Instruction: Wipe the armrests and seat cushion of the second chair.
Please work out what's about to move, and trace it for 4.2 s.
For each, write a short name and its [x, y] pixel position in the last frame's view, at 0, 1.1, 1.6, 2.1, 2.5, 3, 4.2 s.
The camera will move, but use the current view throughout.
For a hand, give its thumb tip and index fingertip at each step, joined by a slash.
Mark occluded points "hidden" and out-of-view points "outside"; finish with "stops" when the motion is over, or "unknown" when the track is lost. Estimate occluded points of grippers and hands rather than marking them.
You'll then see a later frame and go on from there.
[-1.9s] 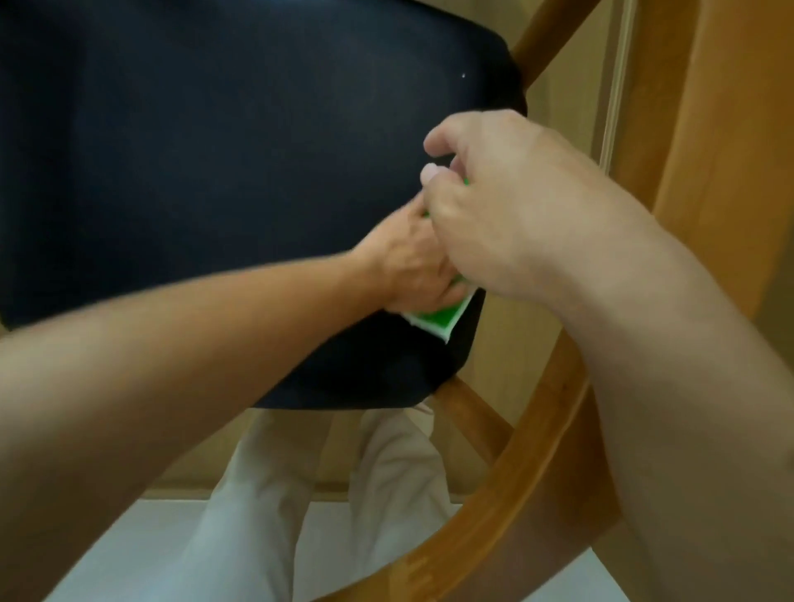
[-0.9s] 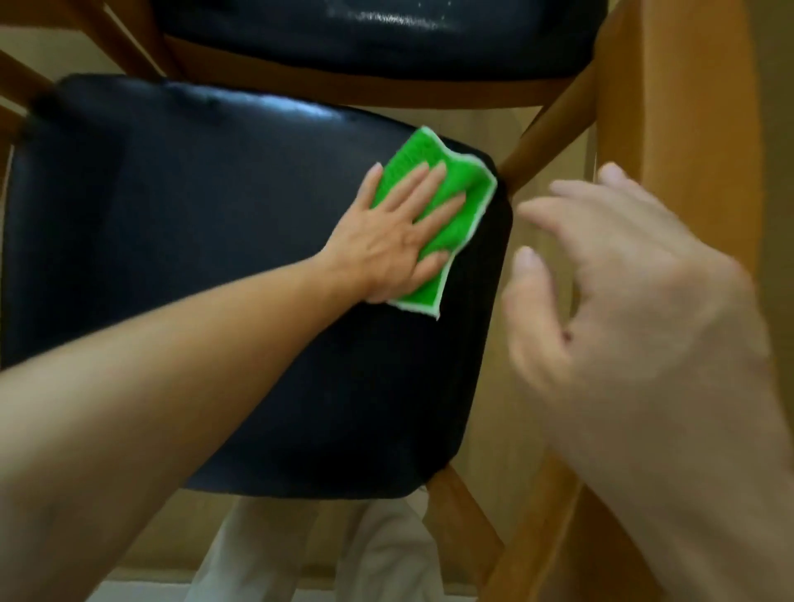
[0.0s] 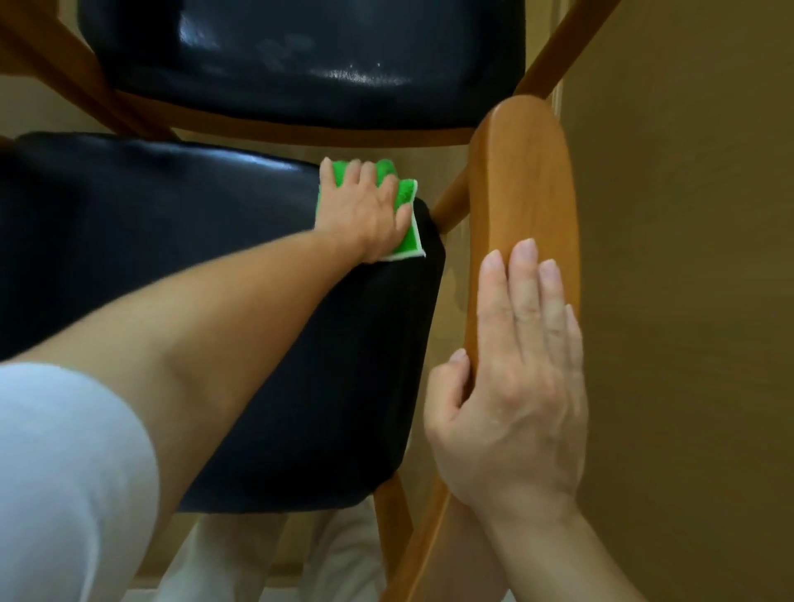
green cleaning cloth with white trim: [372, 206] [186, 251] [243, 300] [297, 345] [338, 380] [384, 382] [348, 184]
left hand: [409, 204]/[385, 176] [209, 284]/[200, 233] unknown

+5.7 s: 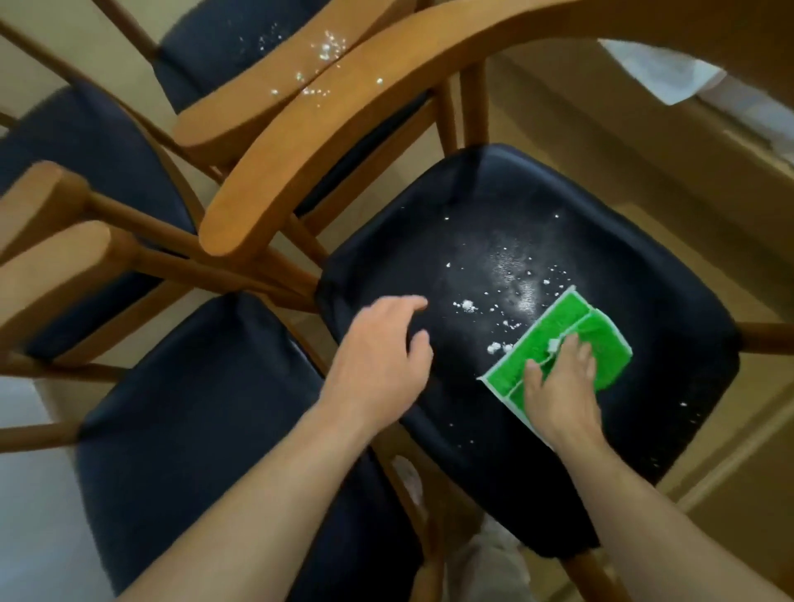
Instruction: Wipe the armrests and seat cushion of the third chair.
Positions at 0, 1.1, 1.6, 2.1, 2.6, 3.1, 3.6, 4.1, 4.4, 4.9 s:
green cleaning cloth with white trim: [558, 357] [449, 313] [544, 238] [419, 349] [453, 245] [483, 211] [427, 205] [228, 125] [337, 53] [304, 79]
left hand: [425, 329]/[424, 294] [299, 202]/[295, 128] [305, 196]/[300, 126] [297, 197]/[291, 125] [298, 194]/[292, 125] [301, 198]/[297, 128] [302, 197]/[297, 130] [292, 213]/[283, 204] [299, 195]/[295, 132] [296, 201]/[293, 138]
right hand: [534, 361]/[575, 338] [424, 320]/[443, 287] [511, 239]/[553, 223] [406, 366]/[406, 326] [424, 252]/[457, 224] [462, 212]/[491, 181] [456, 186]/[423, 190] [221, 143]/[220, 143] [344, 66]/[349, 43] [294, 119]/[290, 104]

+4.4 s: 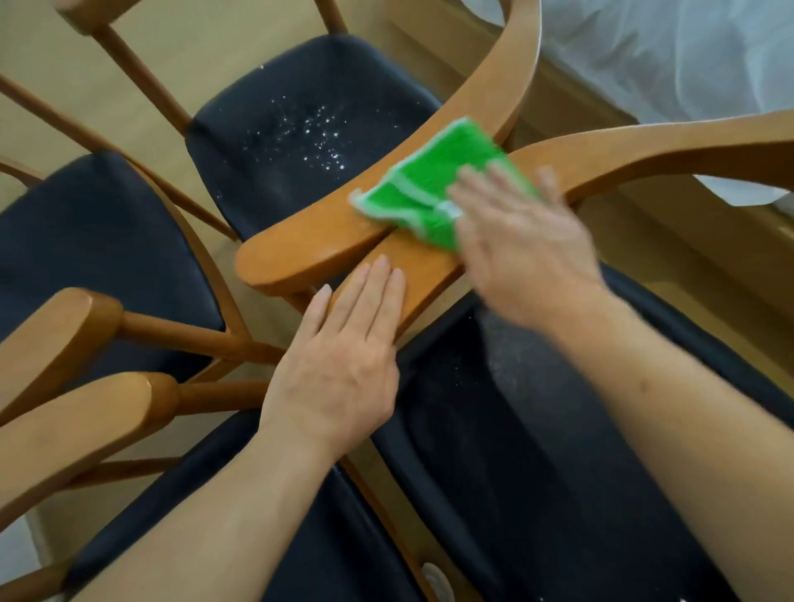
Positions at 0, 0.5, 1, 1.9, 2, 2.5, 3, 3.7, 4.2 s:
green cleaning cloth with white trim: [444, 189] [407, 220] [495, 179] [578, 426] [579, 432] [595, 458] [603, 463] [599, 471] [640, 417]
left hand: [388, 346]/[388, 272] [384, 352]/[382, 276] [389, 344]/[385, 270] [492, 474]/[514, 402] [495, 482]/[486, 416] [522, 503]/[479, 451] [556, 477]/[525, 455] [508, 493]/[494, 484] [508, 515]/[428, 403]
right hand: [460, 210]/[454, 174] [397, 268]/[382, 240] [477, 218]/[479, 191] [641, 385]/[590, 380] [660, 406]/[624, 399] [634, 518]/[638, 456] [688, 564]/[675, 529] [533, 469]/[554, 414] [567, 388]/[615, 357]

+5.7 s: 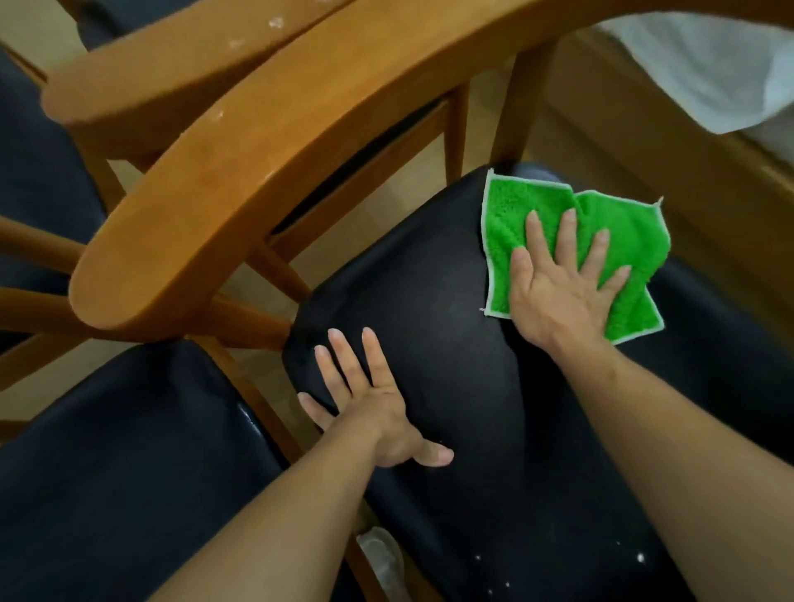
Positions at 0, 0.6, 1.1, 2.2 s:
green cleaning cloth with white trim: [573, 258] [554, 434] [676, 441] outside
left hand: [450, 470]/[363, 335] [448, 468]/[360, 329] [455, 453]/[364, 329] [432, 484]/[412, 416]
right hand: [517, 250]/[534, 214] [492, 438]/[503, 382] [601, 406]/[657, 375] [586, 553]/[653, 551]

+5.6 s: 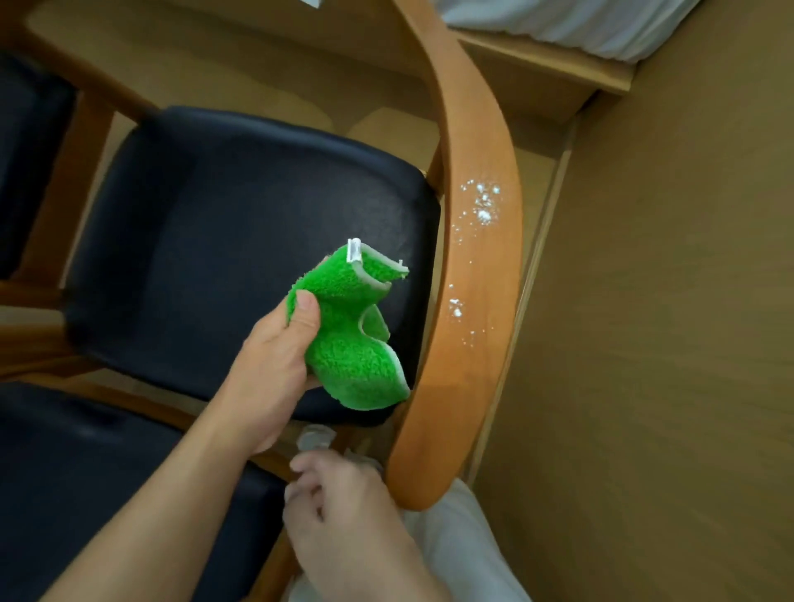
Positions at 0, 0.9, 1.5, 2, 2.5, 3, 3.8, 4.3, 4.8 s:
green cleaning cloth with white trim: hidden [456, 472] [430, 386] [456, 286] [463, 296] [452, 136] [474, 260] [437, 103] [462, 252]

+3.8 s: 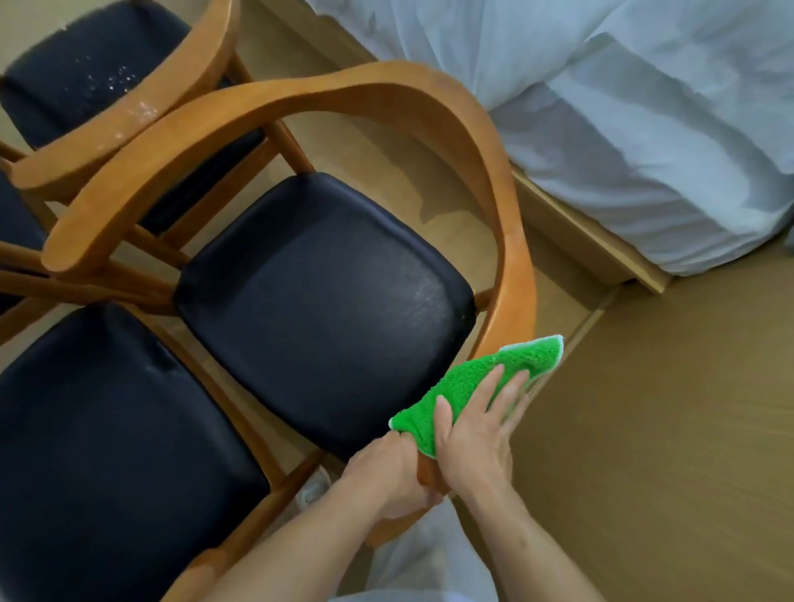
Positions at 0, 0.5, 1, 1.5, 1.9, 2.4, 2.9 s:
green cleaning cloth with white trim: [476, 390] [498, 274] [472, 378] [395, 332] [424, 355] [448, 315] [406, 266]
left hand: [446, 500]/[432, 454] [467, 485]/[429, 421] [459, 481]/[423, 429] [402, 349]/[415, 345] [402, 341]/[405, 335] [331, 296]/[303, 260] [320, 318]/[268, 270]
right hand: [442, 397]/[503, 368] [495, 261]/[536, 240] [481, 370]/[521, 363] [403, 336]/[428, 311] [440, 361]/[447, 369] [439, 298]/[467, 298] [388, 273]/[413, 251]

